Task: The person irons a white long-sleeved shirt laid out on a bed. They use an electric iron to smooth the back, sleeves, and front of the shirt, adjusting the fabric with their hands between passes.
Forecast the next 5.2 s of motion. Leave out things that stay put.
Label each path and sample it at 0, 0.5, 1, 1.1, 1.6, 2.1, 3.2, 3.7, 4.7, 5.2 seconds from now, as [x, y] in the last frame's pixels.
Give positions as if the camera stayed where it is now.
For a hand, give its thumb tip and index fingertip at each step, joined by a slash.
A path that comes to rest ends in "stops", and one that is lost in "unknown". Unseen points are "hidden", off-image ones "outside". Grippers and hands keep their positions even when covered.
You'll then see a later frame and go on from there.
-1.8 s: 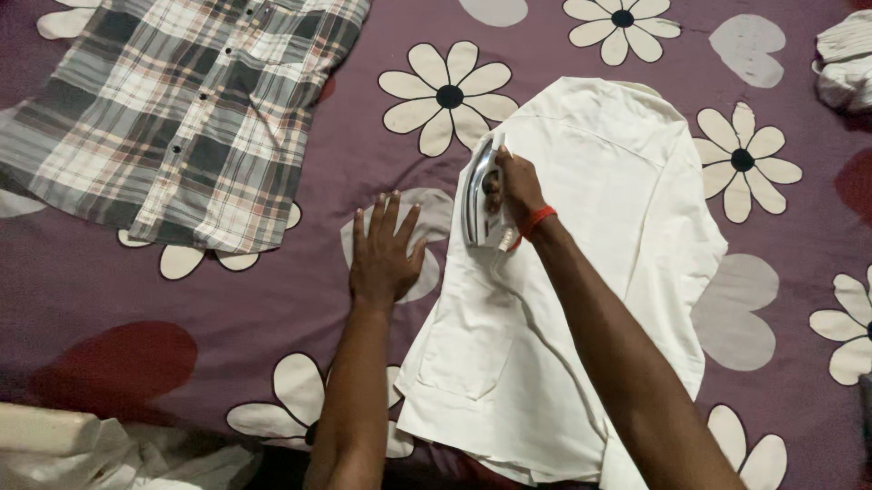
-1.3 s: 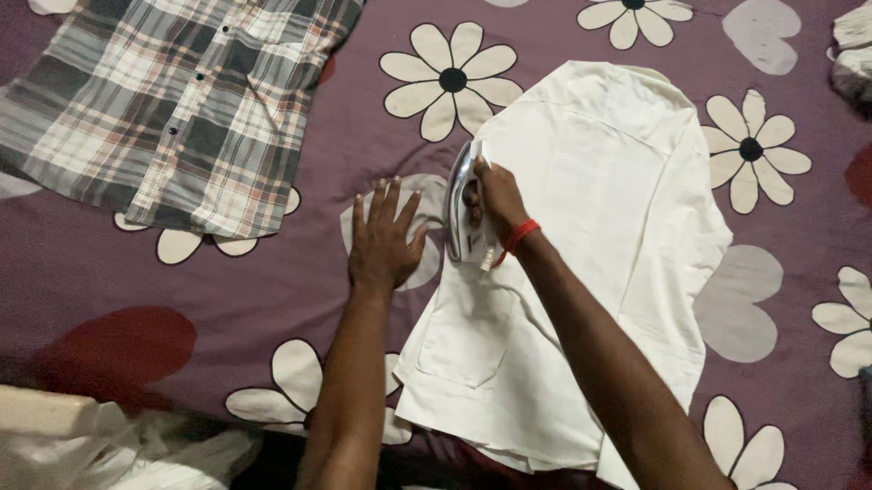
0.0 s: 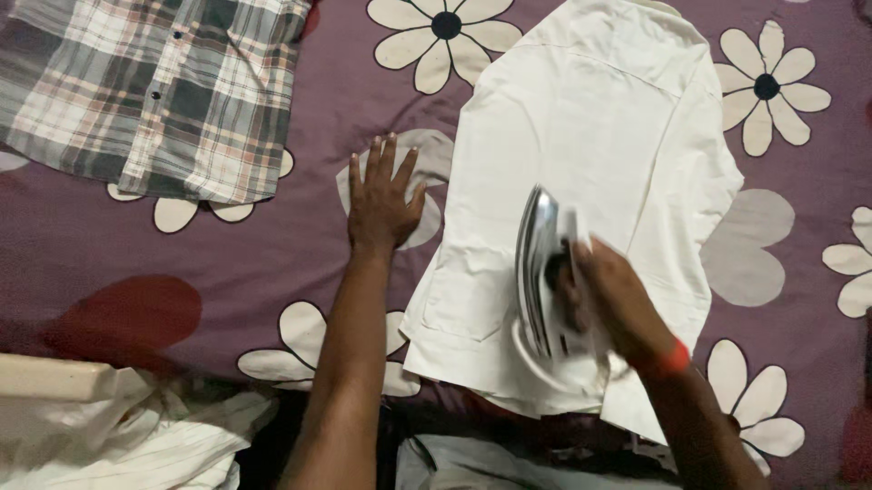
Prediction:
white and chrome electric iron: [552, 279] [498, 249] [466, 246] [458, 256] [453, 309] [467, 361] [462, 246] [453, 261] outside outside
left hand: [422, 185]/[411, 145] [422, 185]/[413, 143] [422, 186]/[414, 146] [423, 183]/[413, 144] [422, 187]/[411, 147] [422, 189]/[411, 151] [424, 189]/[413, 149] [421, 187]/[412, 149] [443, 172]/[431, 133] [640, 361]/[653, 317]
right hand: [584, 247]/[565, 272] [520, 202]/[510, 225] [483, 203]/[477, 227] [473, 209]/[466, 231] [461, 273]/[459, 294] [476, 341]/[468, 354] [480, 204]/[477, 226] [469, 212]/[463, 233] outside outside

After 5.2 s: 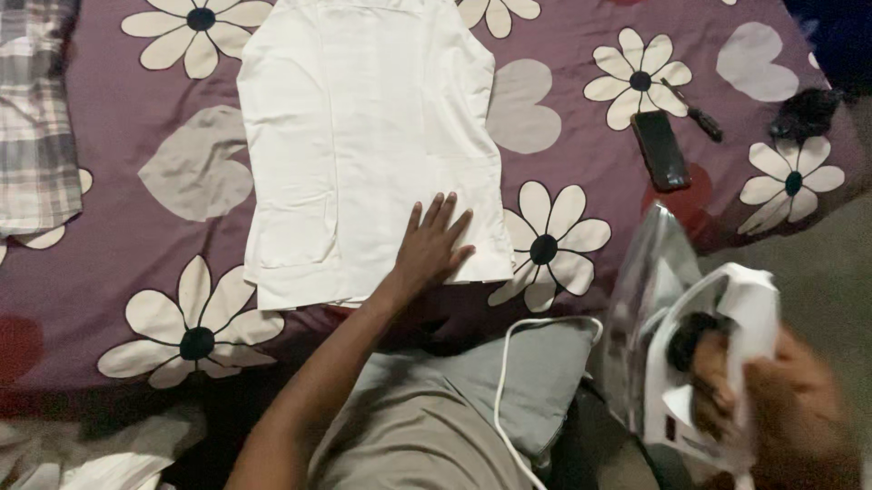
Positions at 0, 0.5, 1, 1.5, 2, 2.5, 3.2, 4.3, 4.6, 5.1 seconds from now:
white and chrome electric iron: [688, 347] [490, 262] [475, 250] [467, 261] [466, 286] [492, 277] [476, 283] [447, 210] [439, 181] [463, 188]
left hand: [471, 249]/[466, 210] [450, 274]/[444, 237] [442, 275]/[440, 238] [439, 273]/[438, 238] [433, 267]/[432, 232] [445, 277]/[442, 239] [440, 260]/[440, 231] [415, 244]/[422, 205] [418, 240]/[420, 202] [431, 256]/[429, 207]
right hand: [748, 351]/[718, 352] [500, 239]/[494, 251] [483, 231]/[478, 248] [475, 236]/[465, 248] [472, 264]/[462, 271] [502, 250]/[494, 266] [483, 252]/[473, 265] [449, 189]/[463, 167] [437, 160]/[450, 149] [464, 166]/[473, 154]

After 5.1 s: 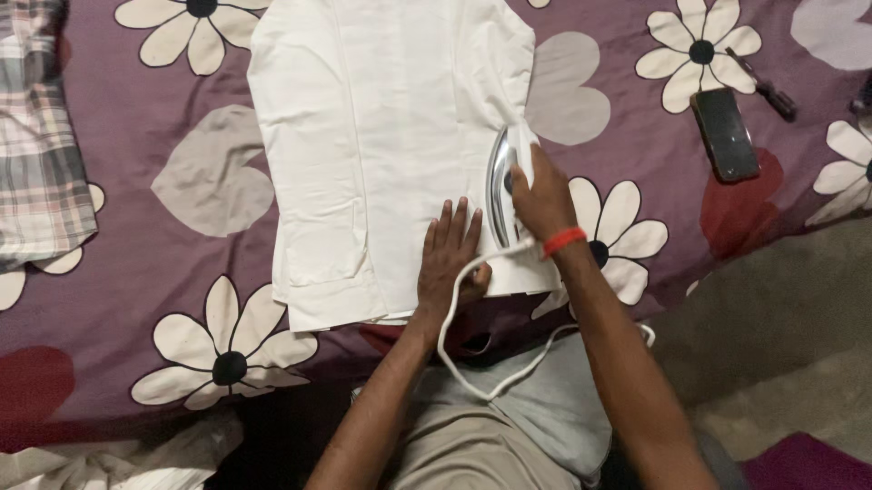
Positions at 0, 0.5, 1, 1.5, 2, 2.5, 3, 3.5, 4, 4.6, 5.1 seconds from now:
white and chrome electric iron: [511, 188] [527, 188] [504, 222] [481, 181] [477, 148] [478, 115] [514, 145] [502, 153] [506, 140] [511, 97] [493, 81]
left hand: [475, 263]/[473, 209] [476, 264]/[476, 216] [463, 182]/[462, 151] [449, 154]/[453, 121] [449, 151]/[452, 121] [448, 146]/[446, 109] [448, 106]/[449, 71] [516, 42]/[523, 36] [517, 38]/[519, 36] [480, 42]/outside [460, 20]/outside
right hand: [514, 164]/[523, 147] [532, 166]/[536, 150] [506, 203]/[515, 177] [481, 161]/[488, 140] [479, 121]/[486, 104] [480, 91]/[482, 88] [517, 120]/[525, 107] [503, 131]/[514, 112] [509, 113]/[519, 101] [517, 67]/[525, 57] [499, 49]/[505, 38]

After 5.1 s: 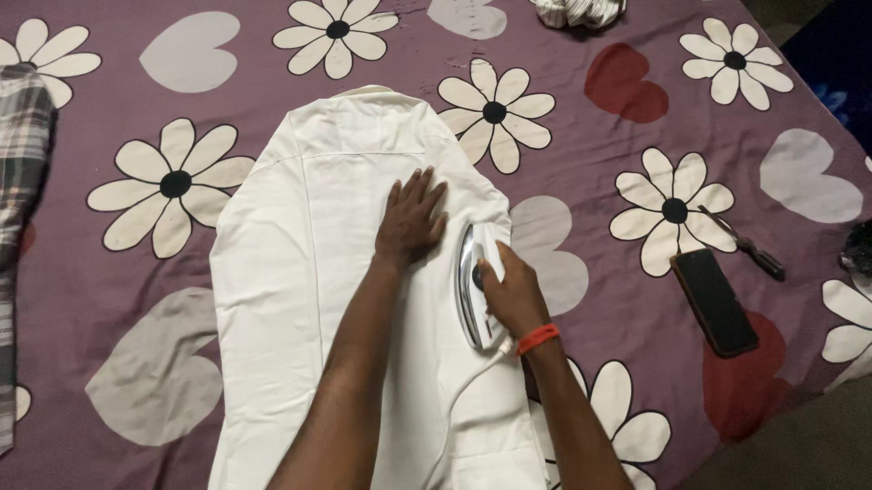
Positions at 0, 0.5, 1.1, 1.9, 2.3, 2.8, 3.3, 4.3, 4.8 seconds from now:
white and chrome electric iron: [478, 286] [472, 255] [444, 254] [442, 171] [449, 179] [495, 223] [505, 229] [542, 368] [785, 302]
left hand: [444, 216]/[441, 181] [434, 207]/[433, 178] [420, 203]/[425, 174] [425, 200]/[418, 158] [424, 199]/[421, 161] [432, 206]/[433, 178] [425, 192]/[428, 164] [338, 340]/[318, 308] [337, 337]/[316, 303]
right hand: [481, 260]/[487, 242] [476, 232]/[477, 220] [446, 232]/[447, 221] [445, 146]/[448, 147] [456, 153]/[460, 152] [500, 199]/[510, 187] [509, 209]/[513, 206] [535, 318]/[535, 325] [780, 294]/[780, 268]

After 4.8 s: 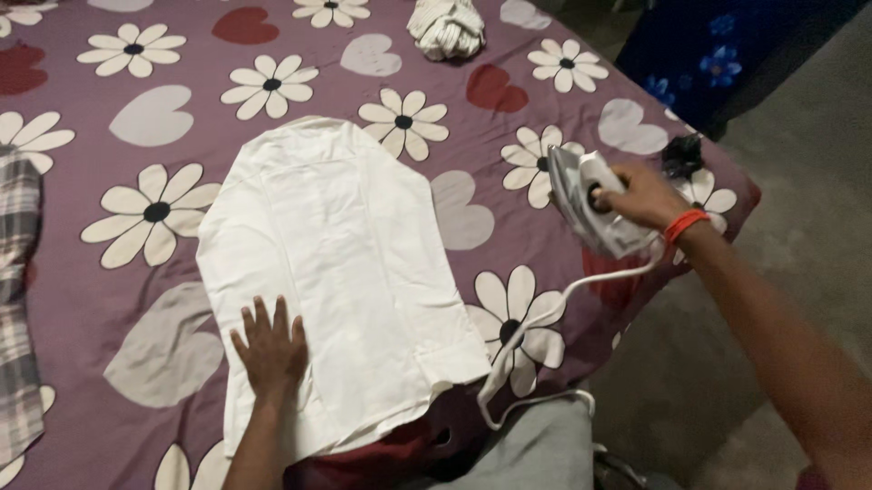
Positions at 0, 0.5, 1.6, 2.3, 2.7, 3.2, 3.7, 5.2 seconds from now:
white and chrome electric iron: [595, 201] [555, 124] [517, 169] [526, 174] stops
white long-sleeved shirt: [334, 279] [334, 279] [334, 279] [334, 279] [334, 279] [334, 279] [334, 279] [371, 269]
left hand: [300, 320]/[279, 296] [301, 320]/[280, 295] [306, 319]/[285, 295] [314, 322]/[292, 298] [290, 315]/[254, 297] [249, 301]/[238, 303] [246, 283]/[246, 283] [308, 221]/[312, 217]
right hand: [597, 201]/[597, 188] [557, 136]/[572, 131] [511, 195]/[528, 183] [396, 297]/[412, 269] [396, 296]/[411, 270] [392, 294]/[407, 268] [388, 296]/[403, 270] [314, 148]/[323, 148]

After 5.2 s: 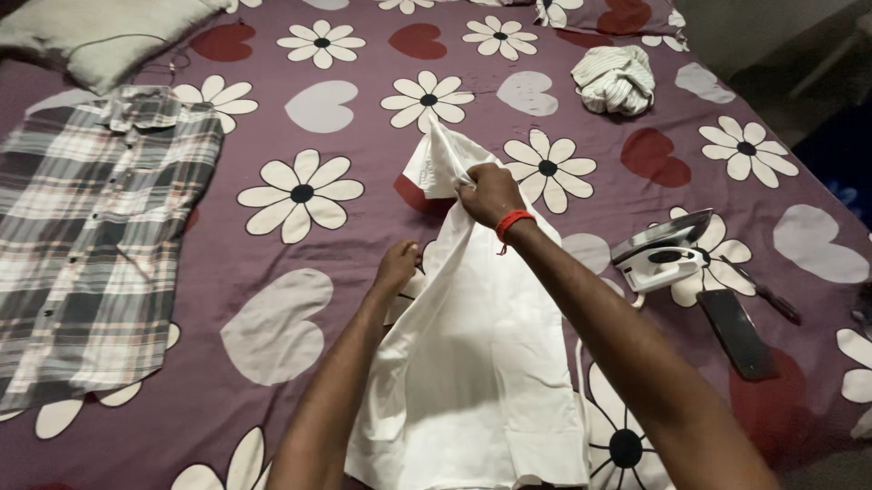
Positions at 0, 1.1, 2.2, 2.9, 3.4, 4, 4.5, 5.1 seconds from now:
white long-sleeved shirt: [477, 320] [513, 331] [672, 380] [528, 352] [479, 331] [462, 354] [443, 352] [452, 312]
left hand: [416, 242]/[419, 238] [515, 227]/[523, 218] [468, 193]/[475, 159] [471, 152]/[463, 128] [401, 148]/[394, 145] [373, 240]/[349, 214] [363, 271]/[341, 235] [362, 273]/[335, 236]
right hand: [457, 185]/[463, 185] [546, 193]/[538, 194] outside [733, 171]/[710, 161] [607, 200]/[598, 199] [530, 246]/[539, 219] [433, 306]/[416, 282] [475, 150]/[481, 130]

